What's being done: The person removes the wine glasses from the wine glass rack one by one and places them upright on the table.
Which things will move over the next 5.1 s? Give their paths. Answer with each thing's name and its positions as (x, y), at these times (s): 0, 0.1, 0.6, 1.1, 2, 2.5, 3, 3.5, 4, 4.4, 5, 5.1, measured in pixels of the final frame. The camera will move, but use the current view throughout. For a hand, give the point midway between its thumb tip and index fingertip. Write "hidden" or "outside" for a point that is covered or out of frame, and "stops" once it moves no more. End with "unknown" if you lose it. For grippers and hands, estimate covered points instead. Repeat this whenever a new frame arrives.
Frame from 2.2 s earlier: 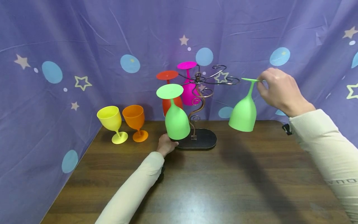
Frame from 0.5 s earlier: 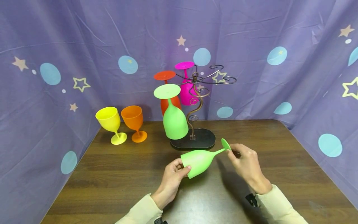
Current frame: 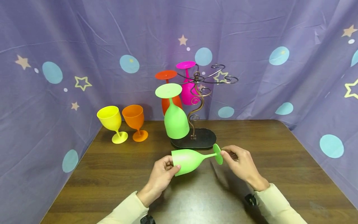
green plastic wine glass: (191, 160) (187, 159) (160, 150) (136, 139) (122, 135) (122, 134) (112, 127) stops
green plastic wine glass: (175, 116) (175, 116) (175, 116) (175, 116) (175, 116) (175, 116) (175, 116) (175, 116) (172, 119) (167, 112) (173, 116) (174, 117)
left hand: (176, 165) (172, 165) (148, 155) (130, 140) (114, 134) (115, 133) (136, 105) (164, 97) (162, 90) (161, 82) (169, 85) (171, 85)
right hand: (217, 151) (217, 149) (215, 141) (212, 138) (209, 138) stops

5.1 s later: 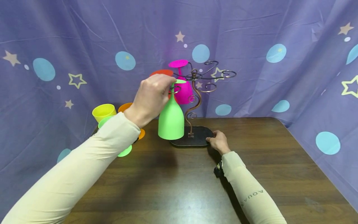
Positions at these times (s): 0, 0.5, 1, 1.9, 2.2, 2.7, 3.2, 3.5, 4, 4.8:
green plastic wine glass: (171, 115) (180, 115) (190, 120) (162, 149) (165, 157) (172, 157) (177, 161) (180, 161) (200, 141) (243, 113)
left hand: (169, 82) (176, 81) (183, 82) (138, 116) (141, 130) (147, 139) (155, 147) (158, 149) (166, 146) (167, 140)
right hand: (206, 136) (206, 136) (206, 136) (210, 128) (203, 137) (181, 174) (183, 174) (184, 175) (205, 153) (245, 115)

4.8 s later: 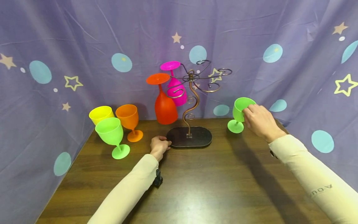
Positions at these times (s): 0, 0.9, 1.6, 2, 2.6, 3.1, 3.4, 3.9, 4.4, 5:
green plastic wine glass: (241, 113) (253, 114) stops
left hand: (165, 141) (164, 141) (165, 141) (164, 141) (164, 141) (164, 141) (160, 137) (145, 108) (155, 80) (150, 77)
right hand: (243, 115) (256, 112) (255, 109) (237, 116) (212, 133) (206, 136) stops

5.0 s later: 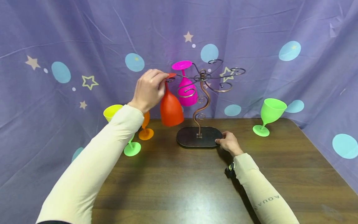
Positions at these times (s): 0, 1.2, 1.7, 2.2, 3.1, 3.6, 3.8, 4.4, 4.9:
red plastic wine glass: (171, 106) (174, 112) (184, 117) (182, 124) (169, 142) (178, 151) (182, 153) (187, 157) (194, 158)
left hand: (162, 77) (171, 79) (182, 82) (173, 87) (146, 112) (155, 127) (157, 132) (167, 141) (172, 145)
right hand: (215, 138) (215, 138) (215, 138) (215, 137) (213, 132) (200, 154) (192, 166) (188, 176) (194, 172)

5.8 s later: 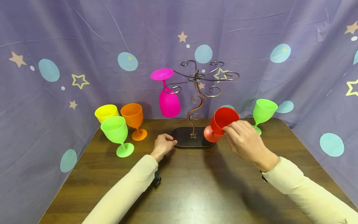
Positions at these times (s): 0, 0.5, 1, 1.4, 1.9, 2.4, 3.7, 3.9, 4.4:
red plastic wine glass: (223, 123) (241, 111) (242, 113) stops
left hand: (171, 141) (168, 139) (168, 139) (168, 139) (168, 139) (168, 139) (168, 139) (168, 139) (162, 127)
right hand: (222, 131) (241, 113) (242, 113) (242, 113) (242, 113) (235, 112) (209, 135) (207, 136) (206, 138)

